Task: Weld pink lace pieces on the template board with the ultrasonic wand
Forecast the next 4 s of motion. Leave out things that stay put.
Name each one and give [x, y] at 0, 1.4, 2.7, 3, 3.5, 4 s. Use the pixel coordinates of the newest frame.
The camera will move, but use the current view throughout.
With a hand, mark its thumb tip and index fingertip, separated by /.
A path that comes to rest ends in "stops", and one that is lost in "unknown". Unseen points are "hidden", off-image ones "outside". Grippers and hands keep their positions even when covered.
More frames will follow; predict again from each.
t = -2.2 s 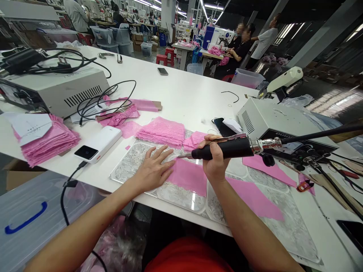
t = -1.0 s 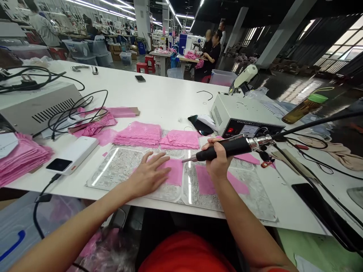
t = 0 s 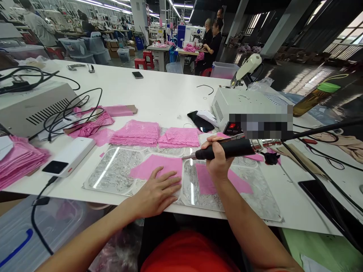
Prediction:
black ultrasonic welding wand: [230, 149] [233, 152] [228, 155] [227, 153] [210, 148] [210, 147]
left hand: [175, 196]/[183, 187] [177, 206]/[182, 193] [176, 206]/[181, 194] [164, 191]/[172, 180] [160, 174]/[167, 166] [160, 175]/[165, 166]
right hand: [214, 142]/[214, 142] [218, 150]/[214, 148] [213, 156]/[210, 156] [214, 148]/[211, 146] [196, 142]/[196, 140] [198, 142]/[196, 139]

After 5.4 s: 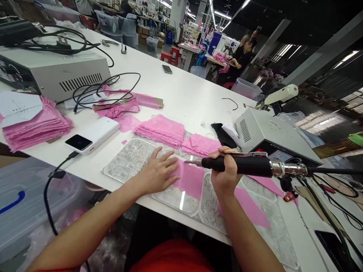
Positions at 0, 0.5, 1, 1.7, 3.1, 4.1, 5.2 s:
black ultrasonic welding wand: [241, 165] [239, 164] [228, 158] [222, 158] [205, 161] [256, 161] [308, 191]
left hand: [180, 176]/[181, 167] [179, 175]/[181, 166] [150, 184]/[160, 175] [154, 188]/[161, 176] [149, 185]/[156, 179] [145, 182]/[155, 175] [229, 216]/[230, 204]
right hand: [226, 155]/[226, 154] [224, 155]/[224, 155] [213, 149]/[212, 148] [207, 150]/[207, 148] [190, 154]/[190, 151] [244, 150]/[238, 144] [296, 181]/[284, 175]

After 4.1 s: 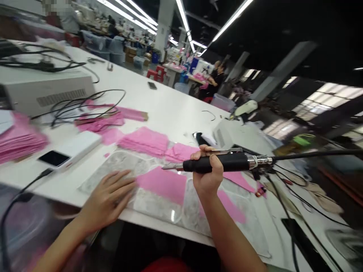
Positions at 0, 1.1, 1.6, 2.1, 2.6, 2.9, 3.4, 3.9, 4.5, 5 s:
black ultrasonic welding wand: [220, 163] [265, 186] [259, 185] [259, 185] [260, 184] [266, 187] [265, 189] [267, 188] [308, 195] [304, 198]
left hand: [129, 195]/[140, 186] [210, 219]/[211, 207] [211, 222]/[212, 210] [210, 224]/[212, 213] [209, 227]/[212, 217] [210, 230]/[214, 220] [211, 231]/[214, 222] [209, 230]/[214, 221] [209, 229]/[217, 222] [236, 210]/[234, 204]
right hand: [211, 155]/[207, 150] [256, 178]/[249, 174] [251, 177]/[245, 174] [249, 177]/[245, 175] [247, 177]/[244, 176] [254, 180]/[250, 178] [251, 185]/[247, 182] [256, 183]/[251, 181] [293, 186]/[286, 185] [288, 189]/[285, 188]

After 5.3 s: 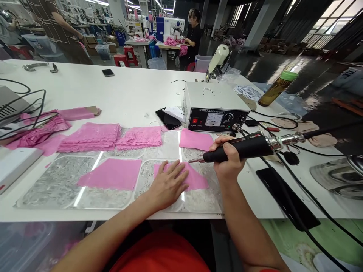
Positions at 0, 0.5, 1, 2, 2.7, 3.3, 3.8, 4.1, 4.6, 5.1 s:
black ultrasonic welding wand: [241, 149] [238, 149] [234, 148] [282, 175] [277, 176] [275, 172] [267, 169] [262, 168] [261, 169] [248, 163]
left hand: [186, 183]/[188, 173] [187, 183]/[189, 173] [187, 183]/[189, 173] [163, 202]/[171, 190] [163, 203]/[171, 191] [162, 202]/[170, 189] [160, 203]/[168, 190] stops
right hand: [226, 144]/[224, 144] [222, 145]/[220, 143] [218, 144]/[217, 145] [262, 169]/[256, 164] [260, 171]/[253, 165] [254, 167]/[249, 161] [248, 166]/[243, 160] [243, 164]/[239, 159] [243, 165]/[239, 161] [231, 158]/[227, 154]

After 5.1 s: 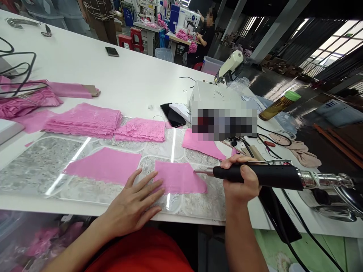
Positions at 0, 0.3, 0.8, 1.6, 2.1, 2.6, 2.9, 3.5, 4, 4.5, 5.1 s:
black ultrasonic welding wand: [261, 175] [259, 175] [258, 173] [229, 166] [223, 165] [210, 164] [210, 164] [206, 165] [188, 166] [198, 167] [192, 168]
left hand: [159, 203]/[167, 191] [159, 203]/[167, 191] [158, 204]/[165, 190] [158, 201]/[162, 186] [158, 202]/[161, 187] [159, 205]/[160, 188] [160, 205]/[160, 189] [158, 206]/[159, 190] [157, 206]/[157, 192] stops
right hand: [242, 168]/[239, 163] [241, 167]/[239, 162] [240, 165]/[237, 159] [216, 158]/[215, 155] [211, 156]/[210, 153] [201, 156]/[201, 152] [200, 156]/[201, 153] [197, 156]/[196, 152] [184, 158]/[184, 154] [191, 162]/[188, 157] [186, 164]/[184, 161]

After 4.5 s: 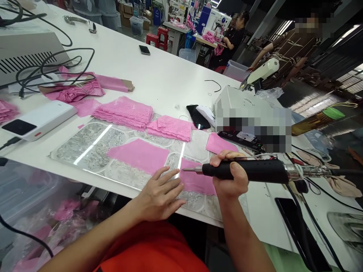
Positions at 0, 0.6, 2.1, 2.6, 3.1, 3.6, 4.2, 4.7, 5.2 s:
black ultrasonic welding wand: [250, 170] [246, 170] [266, 235] stops
pink lace piece: [140, 155] [140, 155] [140, 155] [140, 155] [143, 158] [141, 156] [127, 105] hidden hidden
pink lace piece: [200, 180] [200, 180] [151, 155] [146, 156] [139, 158] [135, 156] [120, 102] [113, 107] [113, 107]
left hand: [184, 199]/[186, 189] [184, 198]/[186, 187] [130, 142]/[134, 141] [118, 147]/[123, 146] [107, 152]/[112, 153] [105, 149]/[110, 153] [100, 97]/[100, 101] [159, 128]/[167, 131] [157, 129]/[159, 124]
right hand: [231, 164]/[228, 159] [226, 166]/[223, 162] [226, 226]/[225, 217] [163, 171]/[160, 172] [156, 176]/[152, 176] [159, 164]/[157, 167] [145, 109]/[144, 108] [172, 130]/[171, 128] [173, 131]/[171, 128]

